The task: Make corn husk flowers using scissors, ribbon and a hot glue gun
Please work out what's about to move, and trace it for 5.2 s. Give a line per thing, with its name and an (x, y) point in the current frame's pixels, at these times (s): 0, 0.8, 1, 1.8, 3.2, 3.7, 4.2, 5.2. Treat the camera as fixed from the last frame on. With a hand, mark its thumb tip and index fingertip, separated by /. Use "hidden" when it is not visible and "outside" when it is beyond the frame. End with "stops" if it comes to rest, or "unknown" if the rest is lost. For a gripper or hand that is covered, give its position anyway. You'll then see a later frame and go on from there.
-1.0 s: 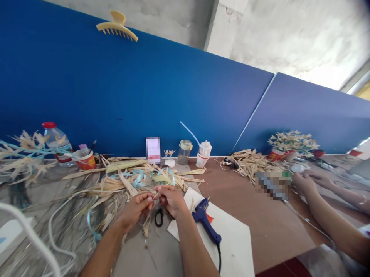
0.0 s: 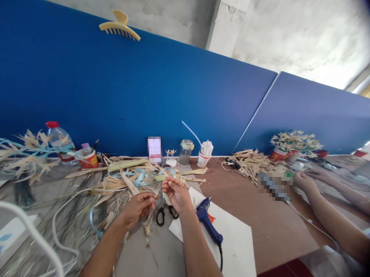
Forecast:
thin twisted corn husk strip: (159, 189) (160, 188) (160, 188) (155, 187) (143, 197) (153, 191) stops
right hand: (167, 181)/(167, 179) (170, 178)/(168, 178) (170, 179)/(168, 178) (163, 182)/(161, 183) (146, 198)/(144, 198) (155, 190)/(155, 188) (154, 195)/(154, 198) (157, 190)/(158, 193)

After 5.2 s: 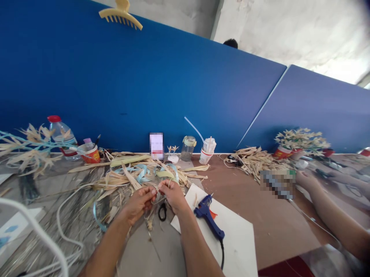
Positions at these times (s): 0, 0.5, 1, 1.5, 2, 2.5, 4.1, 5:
left hand: (158, 190)/(155, 195) (157, 189)/(152, 194) (157, 189)/(152, 194) (159, 191)/(154, 196) (158, 189)/(154, 194) (157, 188)/(153, 194) (156, 186)/(155, 187) (151, 183)/(148, 186)
right hand: (159, 186)/(159, 189) (167, 177)/(165, 173) (157, 185)/(158, 188) (158, 184)/(161, 192) (166, 175)/(163, 186) (158, 186)/(156, 186) (154, 183)/(155, 191) (203, 173)/(204, 171)

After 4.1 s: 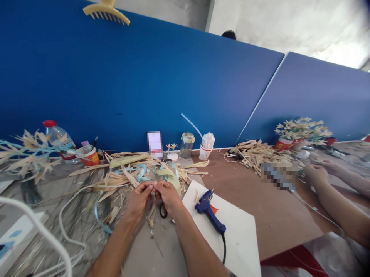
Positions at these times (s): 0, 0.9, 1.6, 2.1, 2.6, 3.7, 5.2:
thin twisted corn husk strip: (153, 187) (161, 184) (152, 190) (154, 190) (157, 186) (157, 186) (151, 188)
left hand: (155, 185)/(155, 186) (151, 183)/(147, 186) (158, 189)/(154, 191) (158, 189)/(154, 193) (159, 188)/(156, 191) (157, 185)/(155, 190) (154, 185)/(151, 186)
right hand: (153, 182)/(155, 190) (202, 169)/(204, 168) (153, 190)/(150, 189) (157, 187)/(155, 189) (158, 184)/(158, 187) (158, 184)/(159, 187) (150, 188)/(153, 190)

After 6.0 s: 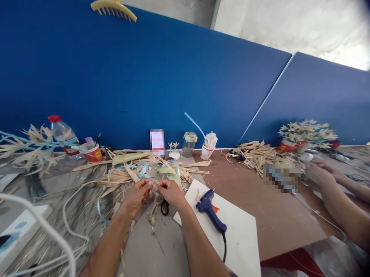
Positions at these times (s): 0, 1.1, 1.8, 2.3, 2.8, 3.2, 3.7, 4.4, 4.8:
black-handled scissors: (166, 205) (166, 205) (166, 205) (165, 203) (164, 203) (168, 211) (180, 220) (174, 173) (179, 186)
thin twisted corn husk strip: (155, 186) (157, 183) (147, 180) (148, 185) (149, 185) (149, 186) (150, 185) (144, 183) (147, 185)
broad pale green corn husk: (176, 182) (176, 182) (176, 182) (176, 182) (176, 182) (168, 180) (166, 188) (165, 162) (156, 170)
short light blue ribbon: hidden hidden hidden hidden hidden (160, 176) (160, 176) (164, 182) (172, 178)
left hand: (155, 181)/(153, 185) (154, 185)/(152, 187) (144, 179)/(141, 181) (150, 182)/(147, 184) unknown
right hand: (156, 189)/(158, 191) (162, 177)/(164, 177) (171, 194)/(170, 189) (171, 195)/(171, 191) (164, 208)/(171, 198) (169, 215)/(171, 210) (185, 225)/(183, 226) (175, 180)/(173, 187) (179, 189)/(179, 193)

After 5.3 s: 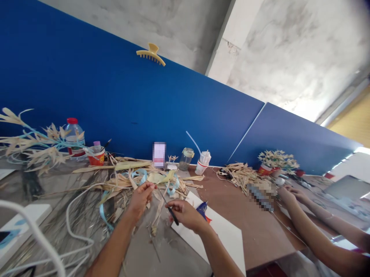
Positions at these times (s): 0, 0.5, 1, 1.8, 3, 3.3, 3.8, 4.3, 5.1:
black-handled scissors: (170, 209) (165, 207) (164, 206) (163, 207) (163, 206) (160, 210) stops
left hand: (156, 184)/(154, 188) (157, 188)/(154, 191) (157, 188)/(154, 191) (158, 188)/(154, 191) (158, 186)/(155, 188) (157, 186)/(154, 187) (162, 191)/(159, 192) (163, 190)/(159, 188) (161, 187)/(156, 189)
right hand: (169, 214)/(162, 209) (169, 214)/(161, 206) (168, 214)/(160, 208) (166, 214)/(159, 208) (163, 208)/(164, 198) (163, 200)/(159, 193) (160, 191)/(154, 191) (163, 188)/(163, 189) (164, 185)/(161, 188)

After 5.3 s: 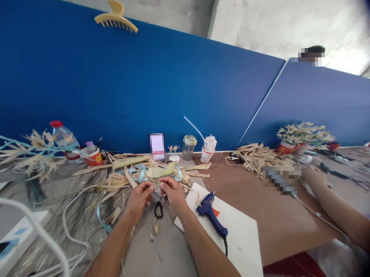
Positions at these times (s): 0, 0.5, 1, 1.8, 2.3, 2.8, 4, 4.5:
thin twisted corn husk strip: (157, 185) (156, 186) (156, 186) (156, 187) (158, 182) (161, 185) (155, 189) (165, 186)
tapered cream corn husk strip: (131, 178) (131, 178) (131, 178) (131, 178) (131, 178) (131, 179) (150, 170) (151, 172)
left hand: (156, 185)/(153, 187) (158, 187)/(155, 188) (157, 186)/(154, 187) (160, 188)/(155, 185) (153, 183)/(156, 184) (141, 181)/(139, 181) (153, 183)/(152, 184) (148, 180)/(147, 186)
right hand: (160, 184)/(158, 182) (159, 188)/(155, 188) (155, 188)/(158, 189) (159, 189)/(157, 188) (164, 184)/(164, 185) (164, 186)/(162, 187) (156, 189)/(155, 191) (167, 188)/(164, 190)

